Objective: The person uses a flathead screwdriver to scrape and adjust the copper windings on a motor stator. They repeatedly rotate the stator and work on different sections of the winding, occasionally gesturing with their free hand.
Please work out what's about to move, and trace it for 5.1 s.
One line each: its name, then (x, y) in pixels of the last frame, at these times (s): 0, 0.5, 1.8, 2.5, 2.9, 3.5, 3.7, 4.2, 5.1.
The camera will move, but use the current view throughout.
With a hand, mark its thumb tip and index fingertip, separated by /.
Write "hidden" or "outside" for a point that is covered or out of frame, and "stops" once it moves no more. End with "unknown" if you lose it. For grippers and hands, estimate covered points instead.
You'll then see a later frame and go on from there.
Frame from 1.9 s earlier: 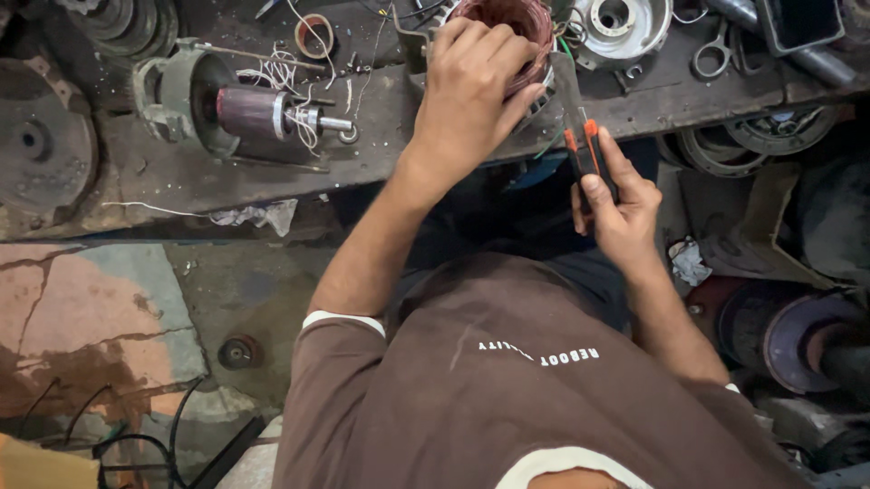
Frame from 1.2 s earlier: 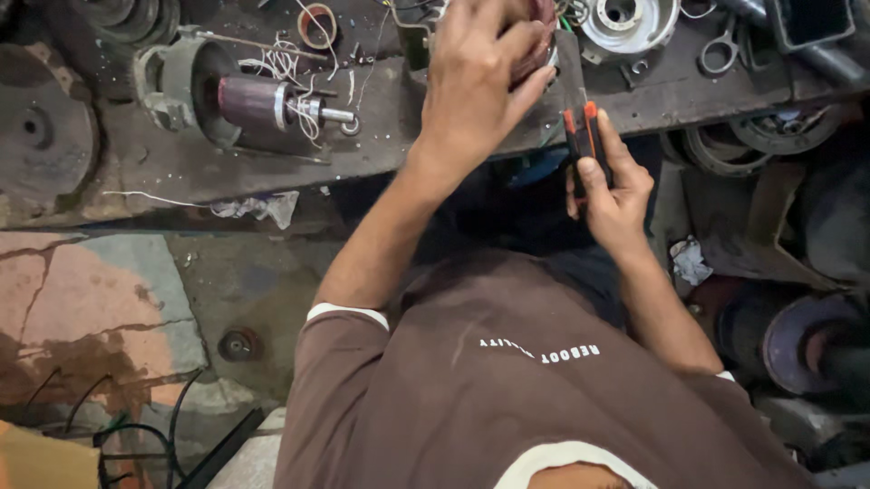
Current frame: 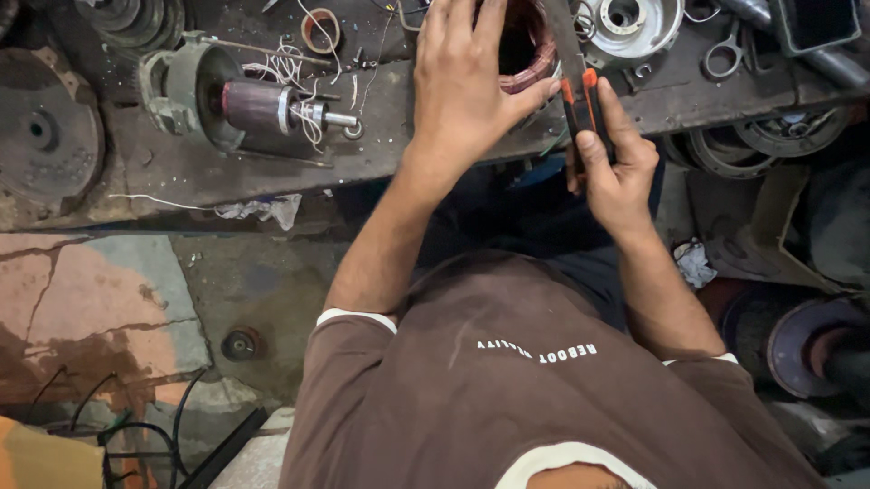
orange and black utility knife: (580, 92) (579, 86) (578, 88) (579, 97) (575, 103) (585, 99) (592, 98) (573, 108) (585, 134)
left hand: (550, 81)/outside (547, 83)/outside (545, 86)/outside (543, 95)/outside (542, 110)/outside (543, 106)/outside stops
right hand: (581, 132)/(601, 79) (581, 128)/(602, 72) (583, 130)/(601, 77) (584, 137)/(595, 81) (582, 143)/(594, 87) (607, 136)/(601, 80) (595, 141)/(612, 83) (577, 142)/(596, 104) (586, 172)/(607, 134)

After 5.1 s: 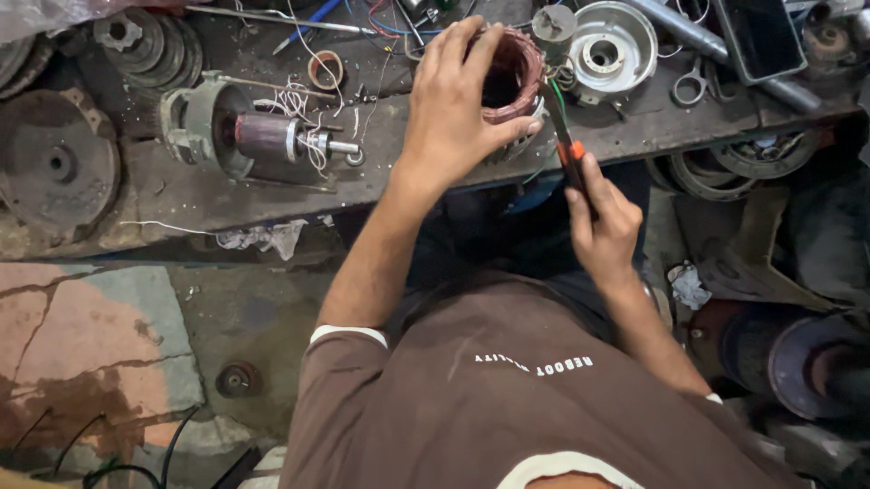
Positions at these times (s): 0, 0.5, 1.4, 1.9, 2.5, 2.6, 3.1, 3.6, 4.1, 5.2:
orange and black utility knife: (570, 155) (584, 196) (593, 186) (598, 180) (643, 98) (646, 68) (610, 80) stops
finned motor stator with copper windings: (492, 84) (487, 93) (493, 108) stops
left hand: (532, 127)/(496, 25) (520, 162)/(515, 86) (409, 452)/(435, 440) (441, 334)/(444, 308) (432, 170)/(397, 135) (431, 169)/(396, 136) (431, 173)/(400, 153) (426, 178)/(398, 167) (424, 180)/(394, 168) (434, 172)/(402, 157)
right hand: (573, 189)/(589, 154) (583, 225)/(601, 191) (590, 219)/(613, 185) (591, 213)/(616, 178) (634, 146)/(669, 99) (632, 124)/(665, 74) (602, 128)/(635, 79) (594, 136)/(628, 85) (588, 137)/(628, 83) (593, 128)/(629, 76)

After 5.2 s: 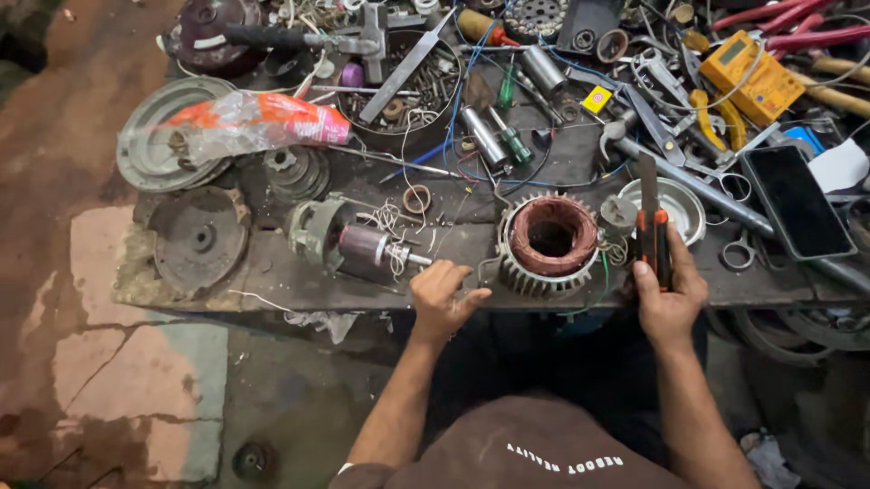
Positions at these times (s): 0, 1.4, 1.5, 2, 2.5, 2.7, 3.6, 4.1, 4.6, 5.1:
orange and black utility knife: (651, 224) (662, 214) (667, 219) (664, 218) (650, 253) (607, 287) (608, 291) (602, 281) (599, 286) (607, 278)
left hand: (495, 289)/(469, 273) (220, 326)/(192, 333) (231, 329)/(205, 330) (509, 311)/(479, 263) (528, 285)/(505, 251) (525, 286)/(501, 251) (517, 275)/(495, 246) stops
right hand: (640, 263)/(671, 223) (648, 258)/(683, 222) (649, 260)/(685, 224) (647, 259)/(684, 225) (631, 300)/(663, 263) (606, 324)/(627, 286) (613, 329)/(626, 290) (605, 322)/(619, 277) (608, 326)/(615, 279) (609, 307)/(615, 282)

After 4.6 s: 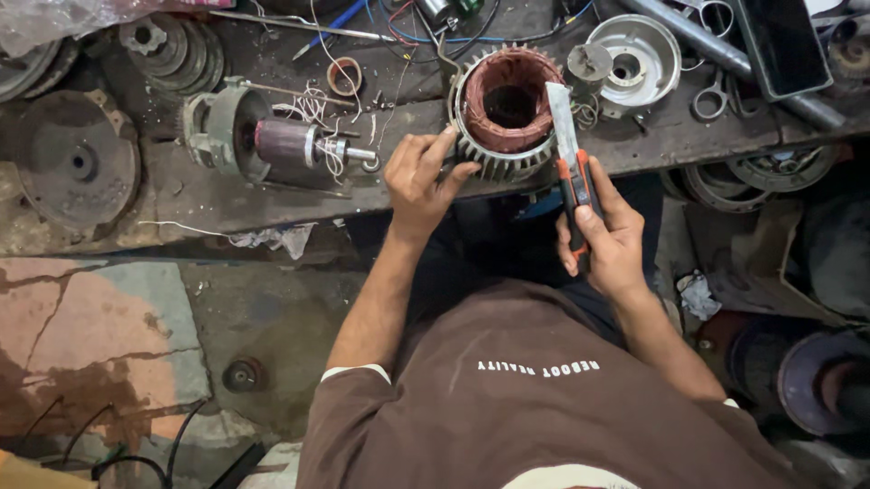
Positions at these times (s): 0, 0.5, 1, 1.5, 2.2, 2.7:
orange and black utility knife: (572, 166) (582, 154) (572, 160) (571, 162) (578, 156) (689, 42)
right hand: (581, 209)/(590, 156) (582, 188)/(593, 158) (592, 199)/(570, 177) (580, 208)/(566, 182) (581, 198)/(575, 170) (668, 113)/(721, 50)

